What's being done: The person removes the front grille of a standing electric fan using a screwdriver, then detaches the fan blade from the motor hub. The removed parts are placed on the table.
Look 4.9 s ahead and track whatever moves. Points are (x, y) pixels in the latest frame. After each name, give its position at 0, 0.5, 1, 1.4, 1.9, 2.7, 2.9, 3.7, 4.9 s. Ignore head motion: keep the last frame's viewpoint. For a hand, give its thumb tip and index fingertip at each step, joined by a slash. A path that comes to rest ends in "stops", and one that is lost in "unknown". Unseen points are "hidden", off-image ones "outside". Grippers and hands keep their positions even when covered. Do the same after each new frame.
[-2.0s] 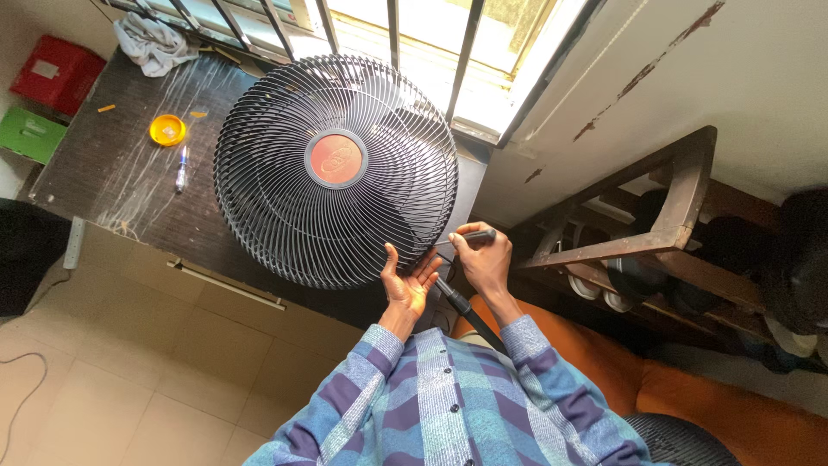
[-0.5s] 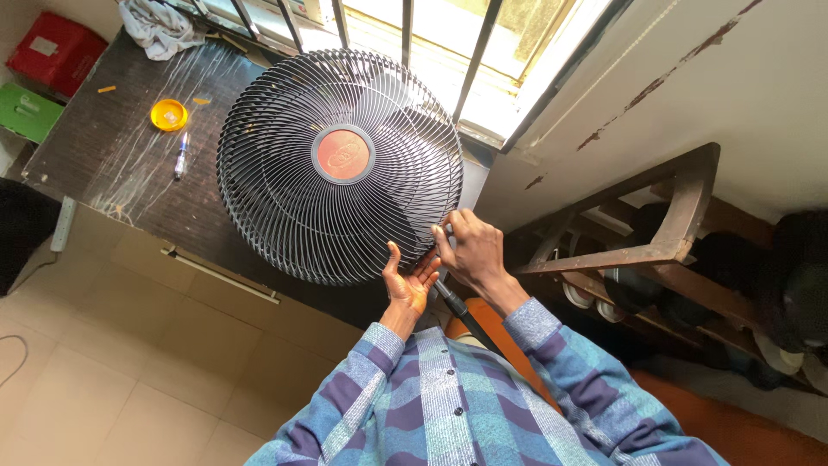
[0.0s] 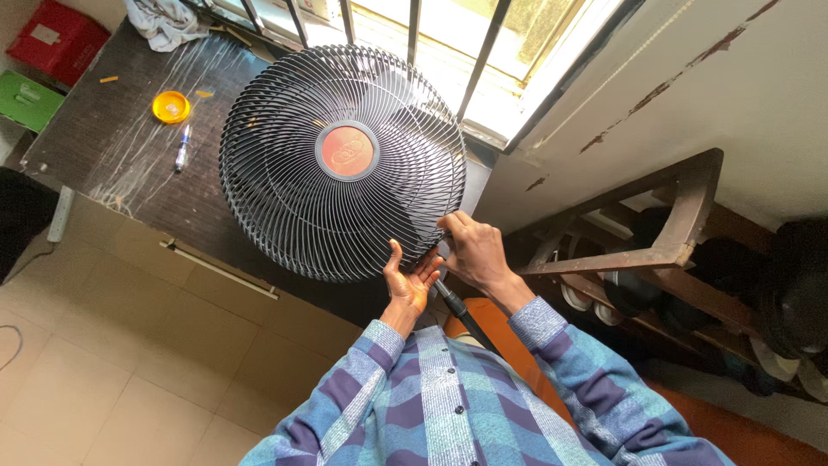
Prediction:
right hand: (447, 239)/(444, 225) (441, 238)/(443, 217) (441, 243)/(448, 211) (442, 239)/(441, 212) (446, 249)/(433, 212) (444, 245)/(431, 194) (455, 243)/(432, 194) (440, 245)/(433, 203) (441, 251)/(425, 206)

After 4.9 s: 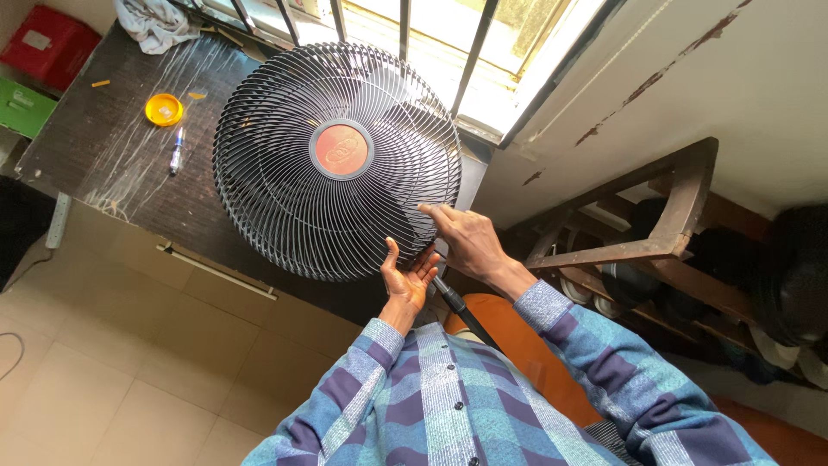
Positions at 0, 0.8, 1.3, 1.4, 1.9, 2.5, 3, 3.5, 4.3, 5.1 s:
dark screwdriver handle: hidden hidden hidden hidden hidden hidden (452, 228) (499, 231) (476, 228) (467, 233)
metal screwdriver shaft: hidden hidden hidden hidden hidden hidden hidden (455, 233) (468, 277) (463, 282)
right hand: (439, 249)/(423, 204) (441, 253)/(422, 203) (434, 234)/(440, 211) (435, 240)/(431, 206) (444, 247)/(430, 216) (446, 240)/(431, 196) (438, 235)/(438, 218) (477, 229)/(468, 227) (462, 230)/(446, 233) (453, 238)/(438, 240)

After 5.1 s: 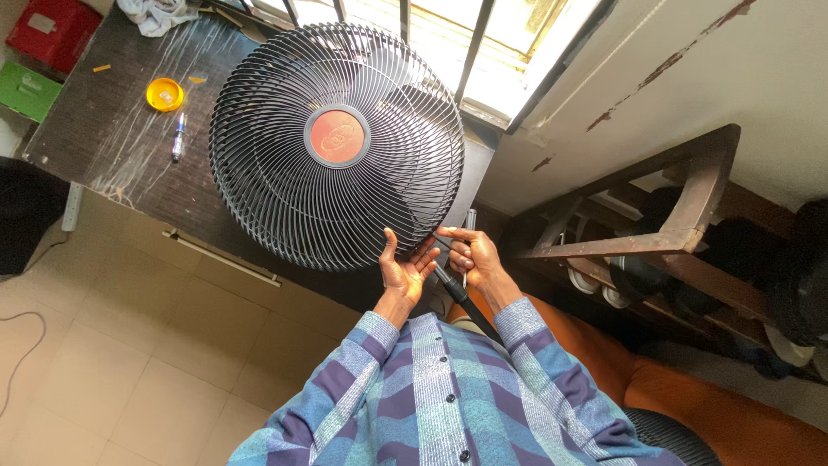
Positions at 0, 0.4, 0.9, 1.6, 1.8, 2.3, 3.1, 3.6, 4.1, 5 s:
dark screwdriver handle: (470, 224) (470, 223) (468, 225) (468, 224) (474, 223) (492, 222) (474, 219) (475, 219) (471, 218) hidden
metal screwdriver shaft: (464, 274) (463, 275) (459, 274) (454, 275) (460, 275) (447, 233) (439, 228) (438, 227) (438, 226) hidden
right hand: (455, 230)/(439, 232) (455, 230)/(439, 230) (453, 229)/(437, 231) (441, 230)/(441, 234) (460, 226)/(450, 233) (475, 215)/(460, 220) (447, 220)/(447, 213) (448, 219)/(448, 213) (446, 219)/(448, 216) (433, 232)/(425, 203)

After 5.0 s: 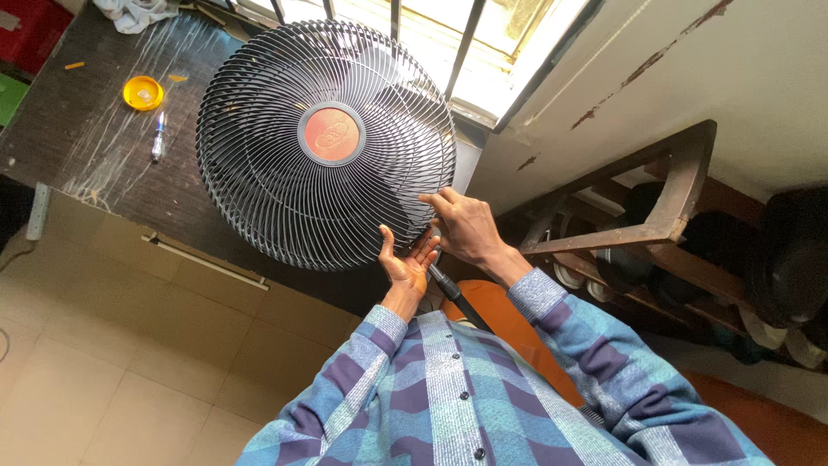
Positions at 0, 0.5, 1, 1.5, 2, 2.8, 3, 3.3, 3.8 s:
right hand: (433, 227)/(425, 198) (430, 218)/(441, 190) (435, 227)/(416, 182) (431, 211)/(447, 190) (455, 224)/(436, 181) (447, 224)/(439, 183) (449, 226)/(436, 190) (435, 209)/(452, 197) (446, 222)/(439, 208)

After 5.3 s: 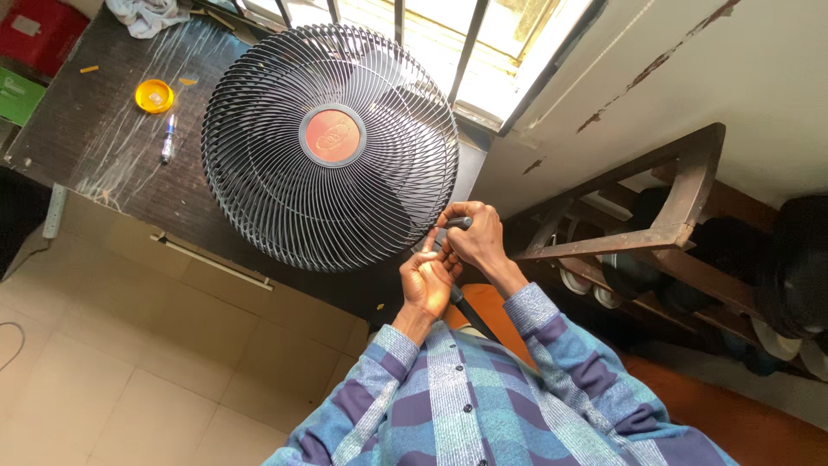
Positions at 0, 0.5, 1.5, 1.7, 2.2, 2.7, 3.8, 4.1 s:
dark screwdriver handle: (458, 224) (472, 222) (255, 204) (239, 219) (252, 177) (252, 177) hidden hidden
metal screwdriver shaft: hidden (447, 246) (205, 241) (179, 224) (235, 202) (351, 198) (456, 235) (454, 232)
left hand: (431, 253)/(437, 227) (448, 261)/(445, 230) (199, 270)/(219, 269) (165, 253)/(182, 252) (209, 212)/(219, 216) (310, 208)/(317, 203) (440, 250)/(424, 189) (415, 243)/(419, 187)
right hand: (457, 229)/(442, 225) (461, 230)/(453, 223) (217, 227)/(227, 236) (212, 223)/(217, 237) (209, 207)/(217, 203) (349, 193)/(348, 194) (462, 238)/(459, 240) (461, 235)/(459, 237)

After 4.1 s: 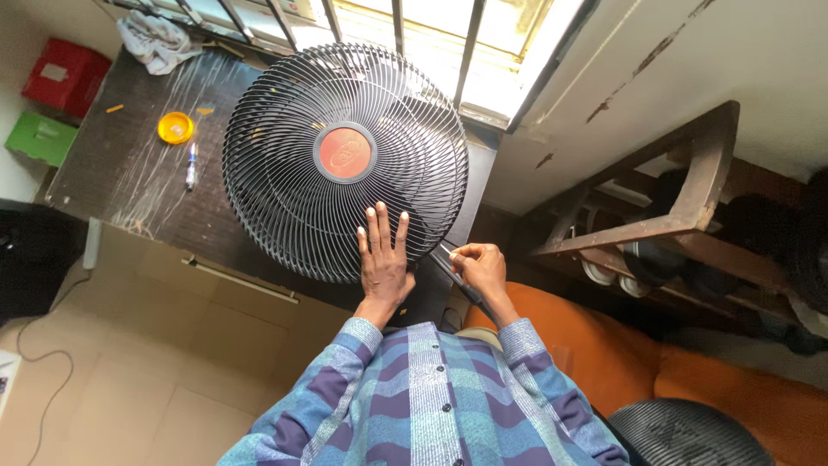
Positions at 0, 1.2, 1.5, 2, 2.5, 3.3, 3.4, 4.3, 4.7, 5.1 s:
metal screwdriver shaft: (446, 251) (453, 244) (450, 243) (454, 242) (454, 246) (458, 243) (458, 241) (458, 243) (463, 245) (442, 242)
left hand: (405, 265)/(403, 210) (439, 255)/(439, 231) (437, 255)/(433, 225) (439, 255)/(437, 233) (430, 250)/(432, 229) (452, 267)/(451, 257) (453, 272)/(445, 269) (447, 264)/(447, 234) (453, 257)/(451, 244) (425, 242)/(421, 239)
right hand: (454, 254)/(452, 256) (465, 248)/(465, 245) (462, 246)/(461, 247) (465, 246)/(463, 245) (462, 250)/(460, 248) (466, 243)/(467, 239) (466, 241)/(467, 238) (466, 243)/(466, 243) (465, 243)/(464, 245) (450, 240)/(452, 251)

